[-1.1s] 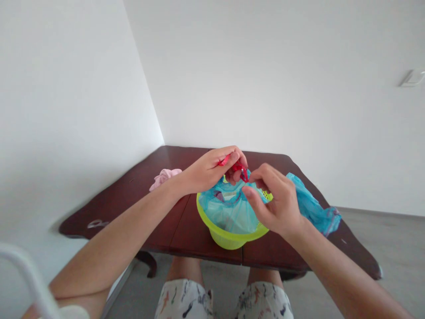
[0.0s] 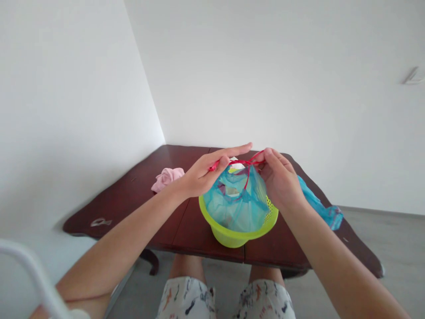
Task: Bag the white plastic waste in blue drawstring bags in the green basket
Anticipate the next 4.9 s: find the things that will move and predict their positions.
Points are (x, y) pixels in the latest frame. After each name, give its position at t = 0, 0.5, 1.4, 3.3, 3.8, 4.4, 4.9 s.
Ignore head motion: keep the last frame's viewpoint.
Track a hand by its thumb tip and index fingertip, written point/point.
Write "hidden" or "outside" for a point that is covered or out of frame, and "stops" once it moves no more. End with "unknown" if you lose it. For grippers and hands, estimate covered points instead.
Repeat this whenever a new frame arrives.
blue drawstring bag: (236, 202) (233, 202) (224, 195) (249, 157) (253, 160) (253, 160) hidden
blue drawstring bag: (320, 207) (320, 207) (320, 207) (320, 207) (308, 199) (366, 200) (382, 194)
left hand: (232, 160)/(253, 152) (196, 177)/(192, 188) (235, 248)/(234, 247) unknown
right hand: (264, 147)/(261, 162) (278, 168)/(288, 189) (232, 218)/(223, 192) (255, 172)/(259, 170) (313, 217)/(340, 217) (354, 208)/(369, 212) (269, 212)/(285, 166)

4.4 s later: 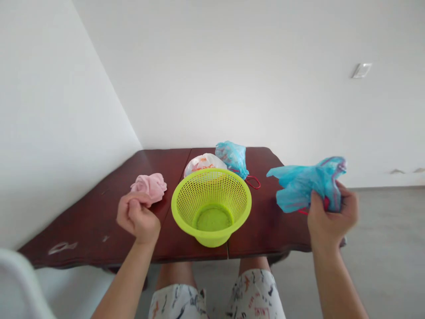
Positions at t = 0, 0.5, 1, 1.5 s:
left hand: (138, 200)/(147, 207) (228, 175)/(225, 166) (172, 151)/(169, 168) (113, 144)/(130, 129)
right hand: (313, 191)/(325, 193) (217, 211)/(232, 162) (228, 142)/(232, 148) (240, 140)/(246, 149)

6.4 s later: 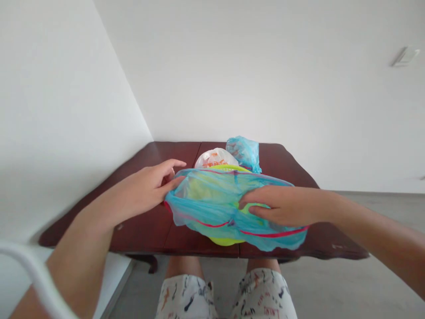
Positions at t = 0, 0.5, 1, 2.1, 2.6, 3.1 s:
blue drawstring bag: (232, 209) (256, 226) (251, 222) (235, 205) (234, 203) (234, 196)

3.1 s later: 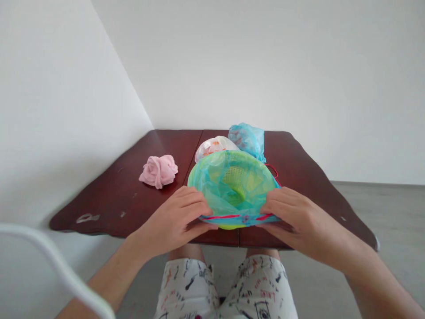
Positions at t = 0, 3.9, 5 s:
blue drawstring bag: (234, 190) (242, 194) (242, 194)
white plastic bag with orange print: (215, 147) (233, 150) (244, 188)
left hand: (217, 227)/(210, 220) (225, 167)/(225, 148) (250, 197)/(247, 191)
right hand: (259, 221)/(261, 223) (294, 219)/(288, 221) (293, 219)/(288, 221)

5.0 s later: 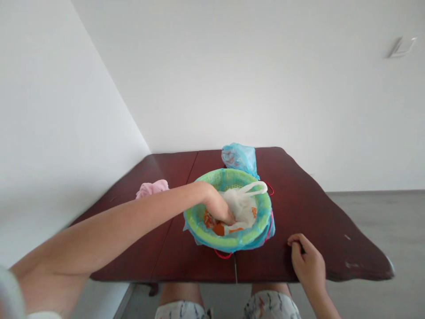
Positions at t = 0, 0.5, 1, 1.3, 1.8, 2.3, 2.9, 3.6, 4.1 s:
white plastic bag with orange print: (234, 211) (231, 214) (226, 217) (223, 211) stops
left hand: (240, 221)/(236, 215) (247, 224)/(253, 209) (238, 212)/(239, 206) (187, 185)/(187, 189) (193, 212)/(195, 211) (189, 217)/(192, 216) (200, 209)/(198, 204) (201, 218)/(203, 216) (186, 204)/(191, 207)
right hand: (294, 242)/(289, 244) (293, 243)/(289, 244) (293, 242)/(289, 243) (282, 233)/(276, 235) (264, 219)/(263, 226) (272, 214)/(270, 225) (264, 212)/(269, 214) (266, 213)/(267, 216) (271, 214)/(269, 214)

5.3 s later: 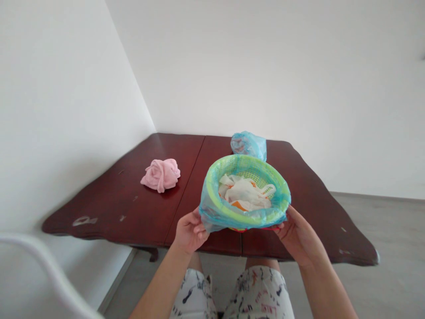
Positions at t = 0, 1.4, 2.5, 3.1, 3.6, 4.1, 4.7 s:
blue drawstring bag: (245, 201) (244, 196) (244, 191) (243, 196) (242, 194) (243, 186) (244, 179)
left hand: (200, 219)/(201, 215) (212, 194)/(202, 188) (208, 187)/(206, 178) (210, 185)/(211, 181) (212, 182)/(214, 165) (216, 183)/(212, 157) (205, 160)/(200, 152)
right hand: (283, 203)/(280, 210) (287, 201)/(290, 203) (302, 216)/(291, 191) (281, 211)/(278, 197) (275, 201)/(273, 191) (280, 191)/(286, 178) (281, 163)/(282, 157)

